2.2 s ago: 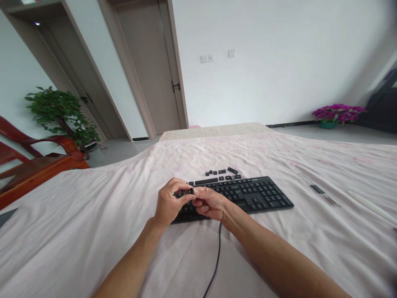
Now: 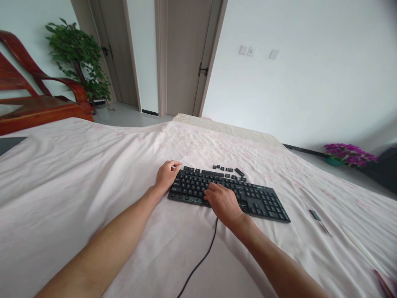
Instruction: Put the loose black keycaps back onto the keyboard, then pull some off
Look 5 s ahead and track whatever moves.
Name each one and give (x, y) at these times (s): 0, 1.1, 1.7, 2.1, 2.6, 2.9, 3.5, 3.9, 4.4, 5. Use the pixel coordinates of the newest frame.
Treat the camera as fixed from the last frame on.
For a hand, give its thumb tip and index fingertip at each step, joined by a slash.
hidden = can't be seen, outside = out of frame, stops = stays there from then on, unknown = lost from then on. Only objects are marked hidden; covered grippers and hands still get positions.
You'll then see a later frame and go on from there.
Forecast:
right hand: (207, 196)/(210, 201) (207, 195)/(209, 200) (208, 195)/(210, 200) (208, 196)/(208, 200) (209, 198)/(208, 200) (210, 197)/(208, 202) (208, 193)/(205, 194) (210, 189)/(209, 192) (209, 197)/(206, 198) (208, 195)/(209, 200)

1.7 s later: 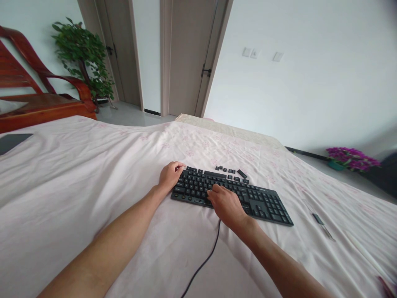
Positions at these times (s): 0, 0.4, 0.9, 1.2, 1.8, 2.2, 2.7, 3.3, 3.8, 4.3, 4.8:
right hand: (212, 196)/(213, 202) (212, 197)/(212, 202) (212, 199)/(211, 202) (213, 198)/(211, 203) (212, 195)/(209, 195) (214, 191)/(213, 193) (212, 198)/(210, 199) (211, 196)/(212, 201) (213, 196)/(212, 202) (211, 197)/(211, 202) (211, 197)/(209, 199)

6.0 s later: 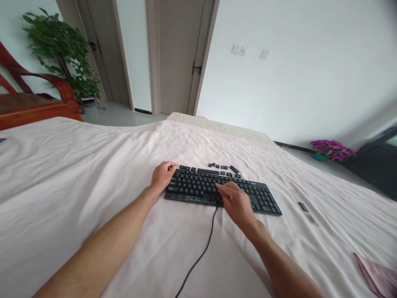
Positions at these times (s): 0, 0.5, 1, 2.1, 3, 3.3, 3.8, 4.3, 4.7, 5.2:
right hand: (223, 190)/(215, 185) (280, 189)/(280, 182) (274, 191)/(275, 187) (272, 192)/(272, 188) (271, 192)/(272, 188) (272, 192)/(272, 188) (272, 192)/(272, 188) (273, 189)/(273, 184) (233, 168)/(230, 167) (213, 164)/(212, 163)

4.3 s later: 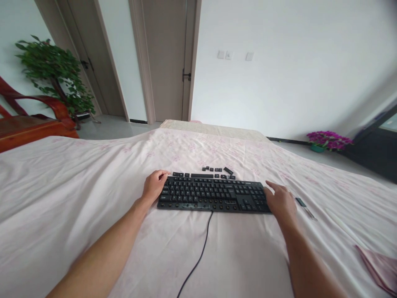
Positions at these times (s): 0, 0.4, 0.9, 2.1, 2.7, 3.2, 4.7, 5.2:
small black keycap: (204, 169) (204, 169) (204, 169) (201, 169) (202, 168) (201, 167) (204, 189) hidden
right hand: (266, 187)/(267, 181) (225, 170)/(222, 169) (206, 168)/(205, 166) (202, 169)/(200, 169) (203, 168)/(203, 168) (201, 167)/(200, 168) (204, 190)/(203, 187) (203, 201)/(200, 198)

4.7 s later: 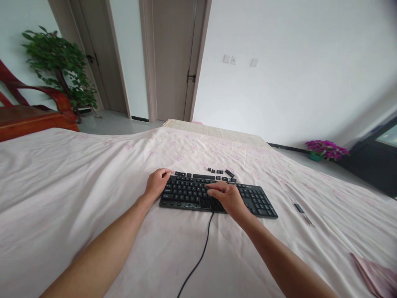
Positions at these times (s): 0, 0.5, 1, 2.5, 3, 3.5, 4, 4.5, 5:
small black keycap: (209, 169) (209, 169) (209, 169) (209, 169) (209, 169) (208, 169) (201, 165) (207, 170) (214, 194)
right hand: (207, 191)/(206, 187) (205, 202)/(202, 199) (204, 202)/(204, 204) (218, 194)/(207, 189) (220, 171)/(217, 170) (210, 169)/(209, 168) (202, 167)/(200, 167) (209, 173)/(205, 171) (214, 197)/(212, 195)

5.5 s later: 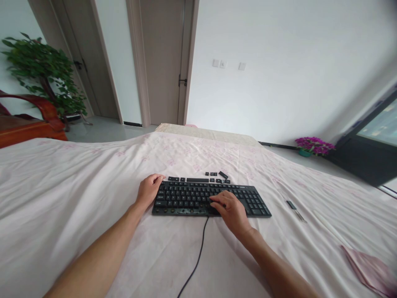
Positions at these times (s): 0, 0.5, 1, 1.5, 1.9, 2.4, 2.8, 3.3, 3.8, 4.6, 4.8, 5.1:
right hand: (213, 203)/(210, 200) (213, 203)/(209, 200) (204, 205)/(201, 202) (203, 204)/(201, 203) (203, 205)/(201, 206) (203, 205)/(203, 208) (211, 211)/(201, 204) (220, 195)/(209, 192) (214, 175)/(212, 175) (207, 173)/(207, 174) stops

